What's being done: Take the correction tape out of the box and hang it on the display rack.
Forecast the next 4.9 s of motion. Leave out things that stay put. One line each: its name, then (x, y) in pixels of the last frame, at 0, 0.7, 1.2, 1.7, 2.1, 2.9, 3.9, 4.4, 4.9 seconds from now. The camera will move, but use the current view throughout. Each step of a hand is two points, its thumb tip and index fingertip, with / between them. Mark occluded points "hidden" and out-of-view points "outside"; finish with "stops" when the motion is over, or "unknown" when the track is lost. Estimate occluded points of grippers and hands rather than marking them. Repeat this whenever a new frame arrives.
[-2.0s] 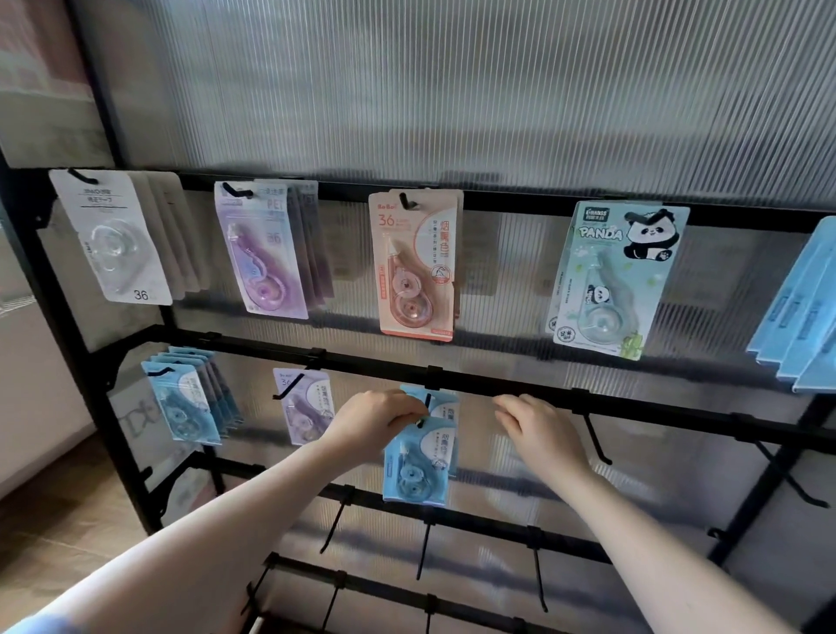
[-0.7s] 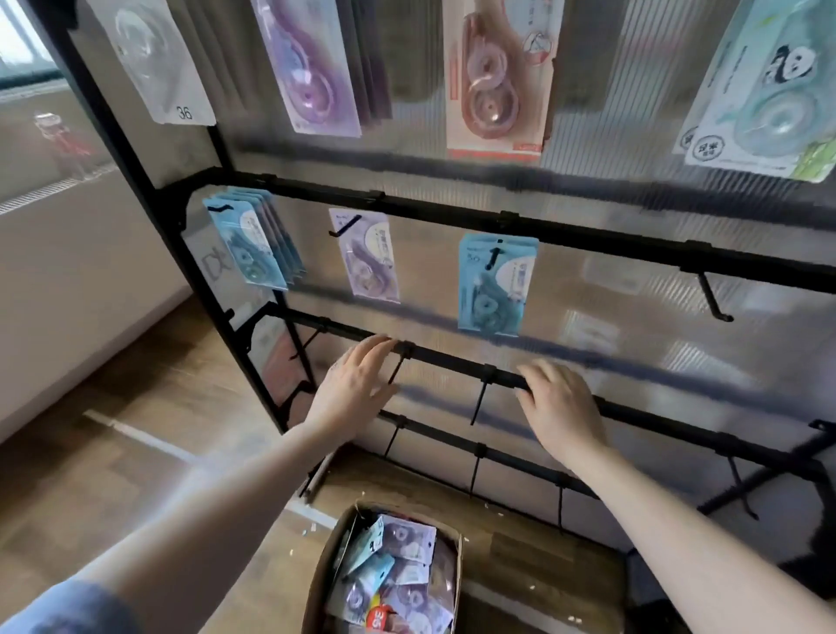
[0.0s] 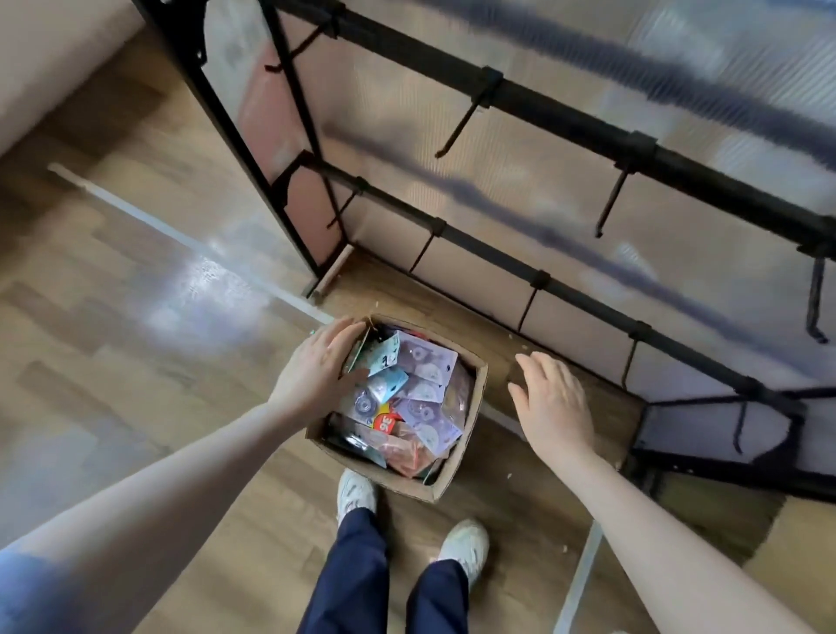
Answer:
purple correction tape pack: (426, 358) (426, 358) (426, 358) (422, 362) (423, 366) (440, 371) (457, 286) outside hidden
pink correction tape pack: (396, 450) (396, 450) (396, 450) (387, 457) (381, 455) (379, 442) (333, 301) outside hidden
left hand: (363, 370)/(360, 326) (350, 429)/(344, 400) (356, 436)/(354, 430) (357, 437)/(360, 434) (361, 437)/(361, 435) (372, 425)/(365, 429) (319, 265)/(308, 273) outside unknown
right hand: (514, 383)/(523, 355) (460, 418)/(467, 400) (436, 397)/(448, 383) (440, 370)/(449, 368) (444, 375)/(443, 375) (461, 375)/(464, 385) (495, 242)/(488, 260) outside unknown

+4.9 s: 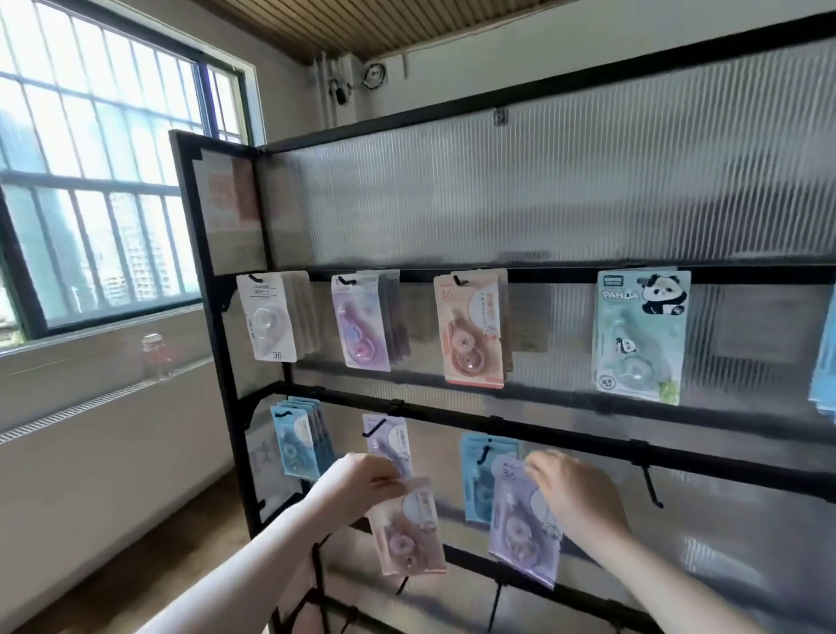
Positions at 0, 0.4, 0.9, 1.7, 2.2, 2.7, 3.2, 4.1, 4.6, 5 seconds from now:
purple correction tape pack: (525, 520) (584, 546) (488, 533) (372, 471) (375, 476) (386, 460) stops
pink correction tape pack: (406, 529) (452, 533) (373, 536) (304, 517) (313, 513) (340, 508) (362, 504) (413, 446) (465, 342) (463, 331)
left hand: (413, 486)/(383, 493) (451, 483)/(445, 480) (373, 491)/(361, 492) (305, 475)/(296, 481) (312, 474)/(304, 479) (341, 471)/(332, 476) (364, 465)/(357, 468) (410, 406)/(411, 403) (455, 296)/(460, 286) (456, 277)/(464, 269)
right hand: (528, 459)/(528, 469) (585, 477)/(581, 483) (487, 468)/(490, 476) (366, 418)/(371, 431) (366, 427)/(366, 436) (398, 419)/(387, 422) (415, 416)/(404, 413) (492, 421)/(484, 424) (532, 418)/(521, 414) (545, 413)/(540, 421)

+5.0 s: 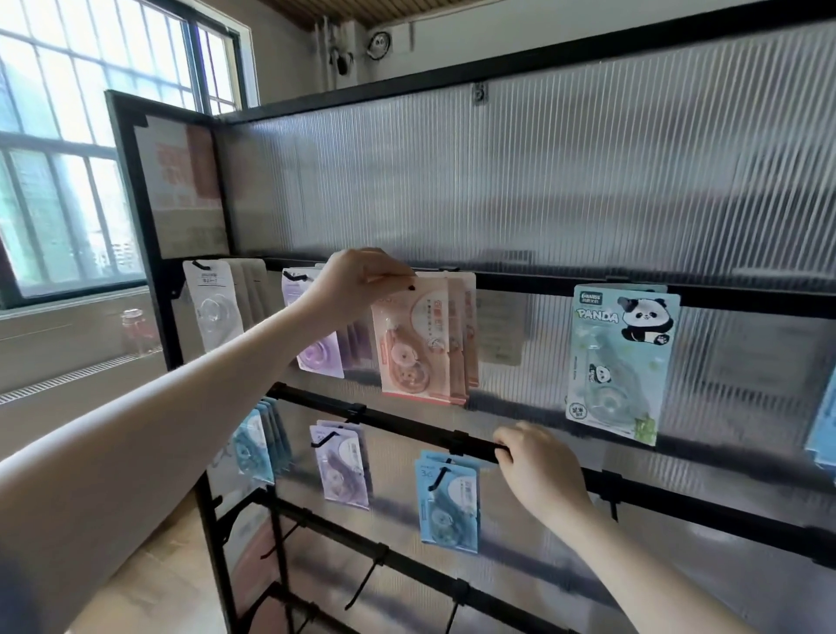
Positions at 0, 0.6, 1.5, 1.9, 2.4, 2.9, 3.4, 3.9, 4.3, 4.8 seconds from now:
pink correction tape pack: (413, 340) (429, 343) (433, 345) (429, 341) (437, 341) stops
left hand: (404, 279)/(415, 270) (402, 284)/(427, 274) (418, 292)/(444, 272) (403, 289)/(430, 265) (372, 339)/(392, 280) (287, 476)/(302, 413) (243, 606)/(266, 544) outside outside outside
right hand: (500, 435)/(496, 443) (500, 437)/(493, 435) (489, 441)/(479, 432) (480, 442)/(473, 434) (478, 472)/(477, 458) (415, 550)/(423, 513) (393, 623)/(396, 596) outside outside outside

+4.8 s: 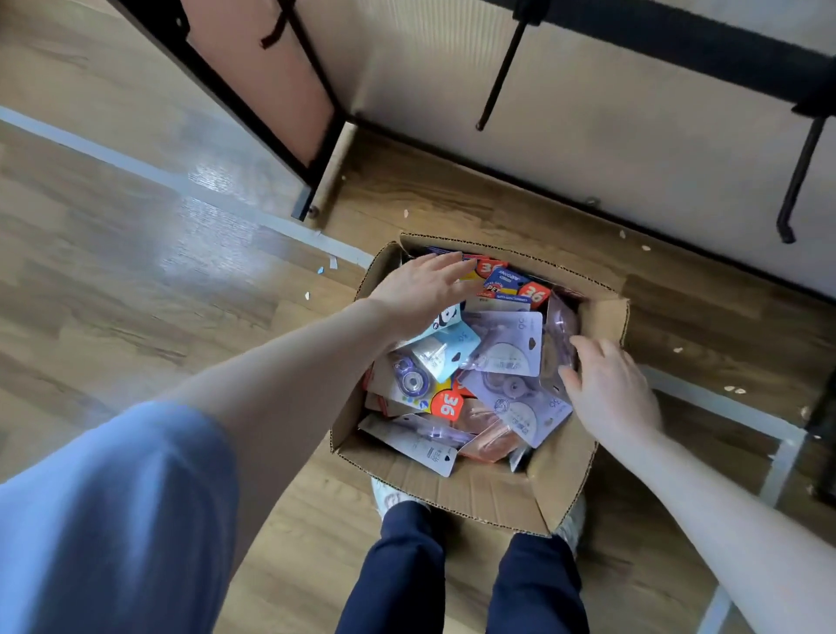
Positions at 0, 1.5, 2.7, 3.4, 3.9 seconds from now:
green panda correction tape pack: (438, 322) (430, 304) hidden hidden hidden
purple correction tape pack: (502, 342) (616, 314) hidden hidden hidden
left hand: (436, 292)/(488, 271) (443, 232)/(438, 228) unknown
right hand: (562, 362)/(573, 334) (681, 261)/(668, 282) unknown

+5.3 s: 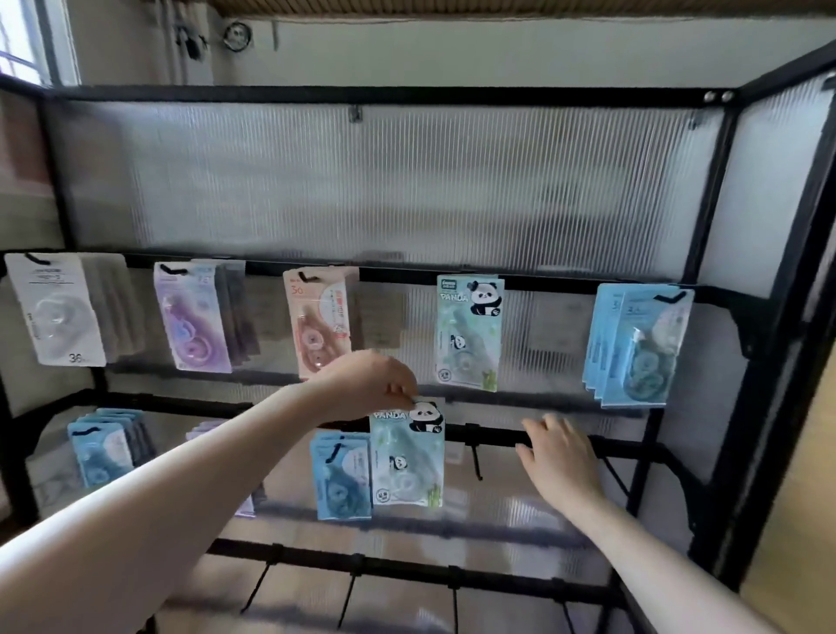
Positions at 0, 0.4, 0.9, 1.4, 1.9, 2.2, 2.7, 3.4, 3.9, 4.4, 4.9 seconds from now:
green panda correction tape pack: (408, 452) (473, 376) (475, 344) (461, 346) (466, 333) (471, 327) (471, 327) (471, 327) hidden hidden hidden
left hand: (415, 399)/(414, 398) (482, 317)/(485, 308) (488, 274)/(487, 275) (469, 278)/(478, 277) (466, 278)/(472, 267) (441, 312)/(437, 271) (364, 432)/(354, 386) outside/(140, 587) outside outside outside
right hand: (517, 435)/(520, 413) (530, 423)/(533, 405) (526, 420)/(530, 404) (529, 421)/(531, 404) (531, 430)/(533, 410) (529, 430)/(533, 417) (485, 460)/(486, 439) (326, 591)/(332, 561) outside outside outside

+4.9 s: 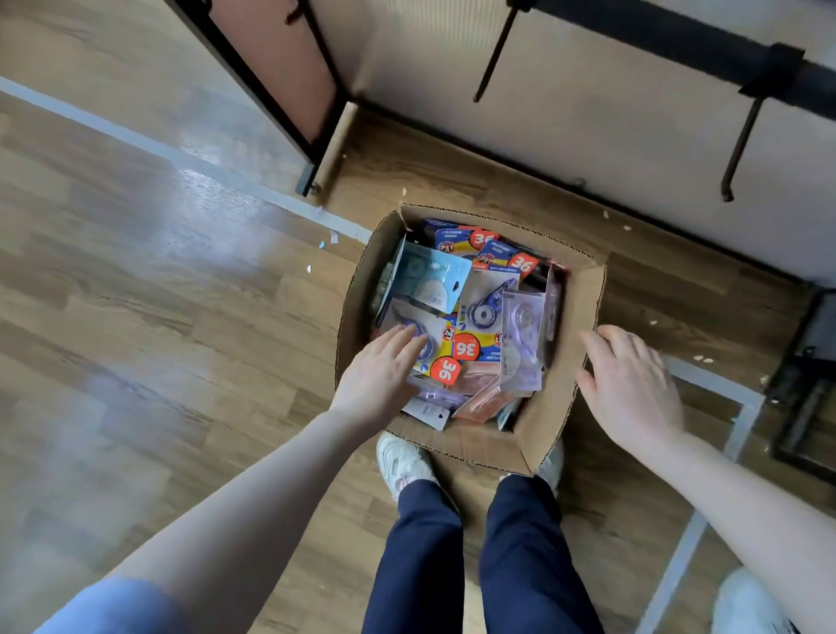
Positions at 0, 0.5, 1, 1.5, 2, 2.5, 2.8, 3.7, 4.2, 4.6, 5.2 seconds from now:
purple correction tape pack: (522, 341) (522, 341) (522, 341) (522, 341) (522, 341) (522, 341) (536, 320) (529, 337) (536, 330) (543, 291) outside
red-topped black correction tape pack: hidden hidden hidden hidden hidden hidden (400, 361) (398, 332) (392, 333) (379, 293) outside
blue and yellow correction tape pack: (425, 346) (425, 346) (410, 334) (390, 364) (425, 376) (431, 387) stops
left hand: (413, 388)/(421, 333) (439, 362)/(474, 340) (428, 365)/(465, 340) (427, 371)/(438, 351) (432, 348)/(425, 345) (432, 350)/(415, 344) (426, 359)/(403, 343) (386, 337)/(383, 329) (384, 324)/(377, 319) (364, 276)/(354, 270) unknown
right hand: (579, 374)/(586, 339) (561, 356)/(562, 329) (562, 337)/(556, 316) (555, 342)/(546, 318) (547, 343)/(534, 320) (539, 374)/(519, 371) (532, 371)/(529, 375) (563, 338)/(531, 323) (522, 304)/(532, 304) (566, 240)/(571, 242) unknown

